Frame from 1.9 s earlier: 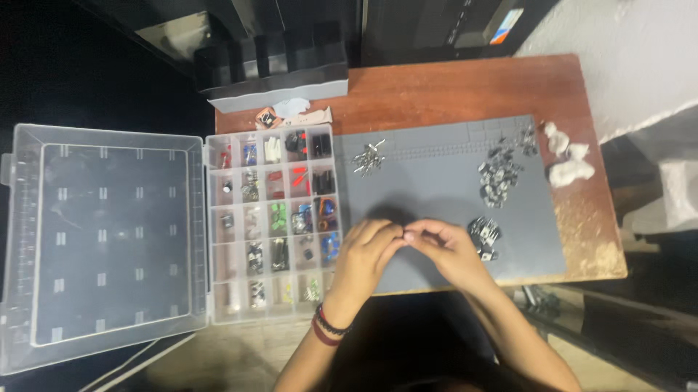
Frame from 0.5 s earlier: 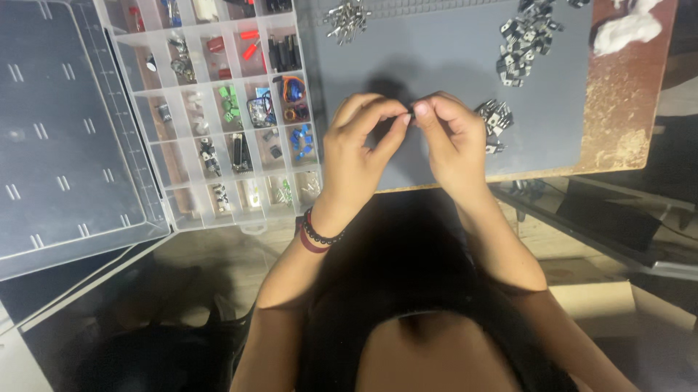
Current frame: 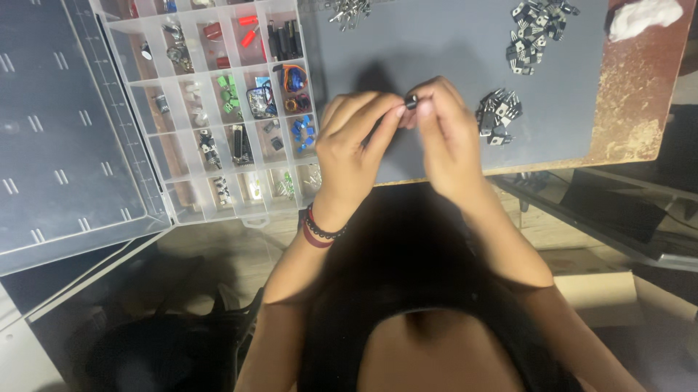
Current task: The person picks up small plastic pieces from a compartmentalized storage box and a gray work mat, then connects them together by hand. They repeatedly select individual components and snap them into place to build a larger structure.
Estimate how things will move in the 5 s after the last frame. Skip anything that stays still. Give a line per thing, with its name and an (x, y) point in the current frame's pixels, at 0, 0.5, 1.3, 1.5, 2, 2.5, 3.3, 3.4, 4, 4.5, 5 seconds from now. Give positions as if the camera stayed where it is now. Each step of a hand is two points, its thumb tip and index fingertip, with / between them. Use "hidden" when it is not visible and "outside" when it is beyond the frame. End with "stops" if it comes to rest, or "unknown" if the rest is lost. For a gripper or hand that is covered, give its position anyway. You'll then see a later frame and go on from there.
small black and silver component: (411, 101) (393, 118) (404, 120) (399, 123) (390, 135) (391, 141) (387, 153) (383, 157) (382, 143) (395, 132) (408, 128)
left hand: (398, 108)/(400, 100) (389, 122)/(388, 120) (405, 129)/(400, 107) (406, 130)/(403, 105) (389, 133)/(391, 132) (391, 133)/(395, 124) (391, 150)/(397, 135) (395, 157)/(396, 138) (383, 137)/(394, 128) (397, 142)/(393, 117) (408, 140)/(407, 120)
right hand: (428, 94)/(404, 111) (394, 123)/(396, 101) (416, 107)/(399, 121) (409, 107)/(391, 115) (388, 137)/(395, 123) (385, 145)/(394, 130) (386, 153)/(386, 140) (384, 158)/(383, 148) (383, 147)/(383, 133) (405, 127)/(401, 125) (415, 121)/(402, 142)

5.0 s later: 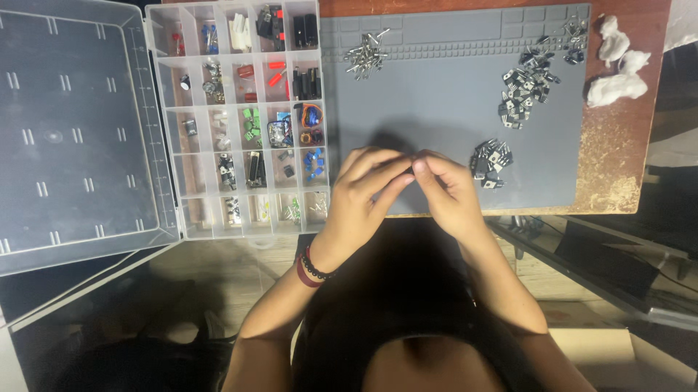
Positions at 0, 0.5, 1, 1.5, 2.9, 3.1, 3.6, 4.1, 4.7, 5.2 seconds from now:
small black and silver component: (413, 166) (402, 166) (160, 76) (178, 84) (182, 71) stops
small black and silver component: hidden hidden hidden hidden (559, 81) (557, 88) (464, 112) (408, 131) (410, 139) (423, 130)
left hand: (413, 177)/(412, 160) (393, 170)/(398, 156) (164, 78)/(167, 72) (166, 96)/(166, 97) (358, 157)/(350, 150) (361, 160)/(355, 150) (425, 136)/(429, 109) (401, 138)/(404, 128) (395, 131)/(406, 148) (410, 145)/(421, 128)
right hand: (418, 162)/(406, 180) (413, 166)/(403, 157) (548, 99)/(544, 104) (573, 99)/(573, 103) (566, 92)/(563, 85) (564, 93)/(561, 83) (477, 109)/(474, 107) (430, 125)/(422, 126) (411, 141)/(410, 129) (416, 133)/(414, 132)

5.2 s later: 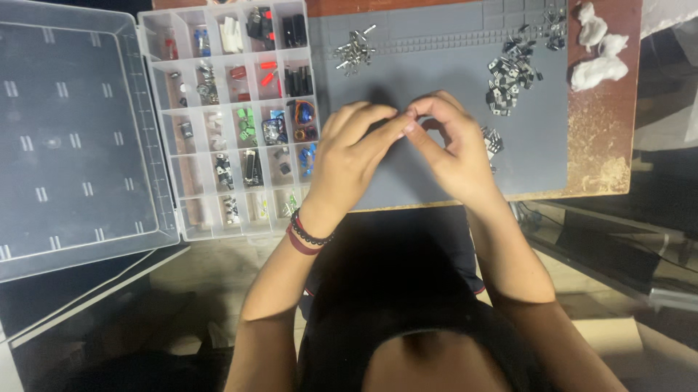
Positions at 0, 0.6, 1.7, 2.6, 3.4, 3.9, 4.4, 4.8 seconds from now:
small black and silver component: (412, 118) (397, 138) (396, 142) (393, 142) (387, 137) (377, 139) (377, 159) (377, 151)
left hand: (401, 133)/(410, 115) (397, 144)/(400, 130) (392, 142)/(391, 141) (385, 142)/(383, 145) (382, 141)/(385, 129) (382, 145)/(378, 131) (373, 158)/(383, 149) (382, 155)/(381, 141)
right hand: (405, 122)/(404, 121) (399, 143)/(396, 140) (402, 139)/(397, 139) (397, 139)/(388, 135) (395, 131)/(377, 145) (378, 143)/(377, 131) (370, 162)/(372, 145) (371, 157)/(374, 144)

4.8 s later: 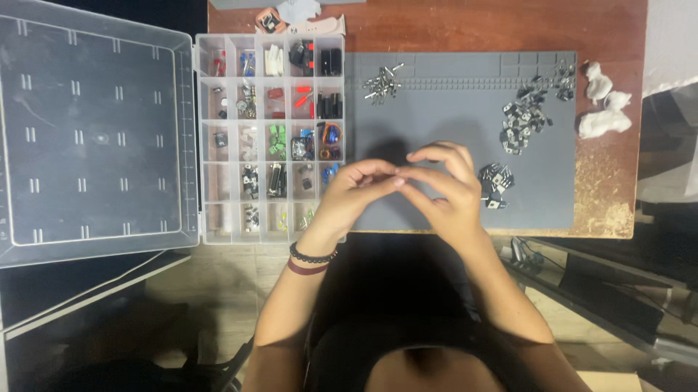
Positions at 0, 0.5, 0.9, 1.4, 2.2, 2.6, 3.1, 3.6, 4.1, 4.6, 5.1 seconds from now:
small black and silver component: (398, 175) (403, 174) (405, 171) (405, 163) (397, 170) (400, 172) (407, 170) stops
right hand: (394, 180)/(398, 168) (399, 175)/(403, 165) (400, 173)/(406, 164) (402, 164)/(403, 156) (391, 171)/(396, 166) (400, 173)/(400, 168) (411, 169)/(409, 170) (412, 174)/(411, 187) (406, 180)/(400, 181) stops

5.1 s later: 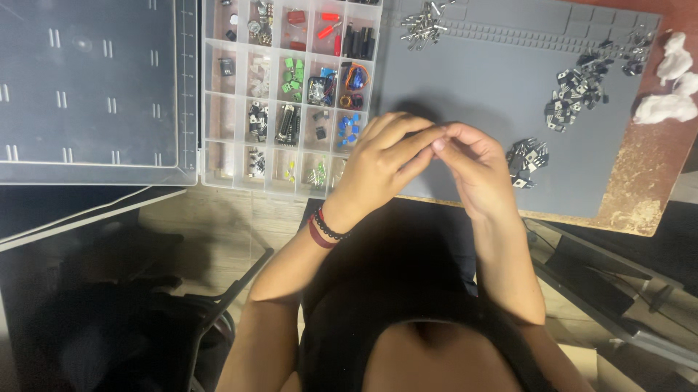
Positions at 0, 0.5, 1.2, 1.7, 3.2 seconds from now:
small black and silver component: (443, 135) (441, 135) (442, 136) (443, 135) (215, 7)
left hand: (434, 145)/(442, 131) (429, 146)/(439, 131) (430, 146)/(442, 131) (432, 148)/(441, 133) (214, 12)/(203, 14)
right hand: (433, 141)/(430, 142) (434, 144)/(431, 140) (435, 144)/(432, 140) (437, 141)/(436, 138) (629, 117)/(633, 127)

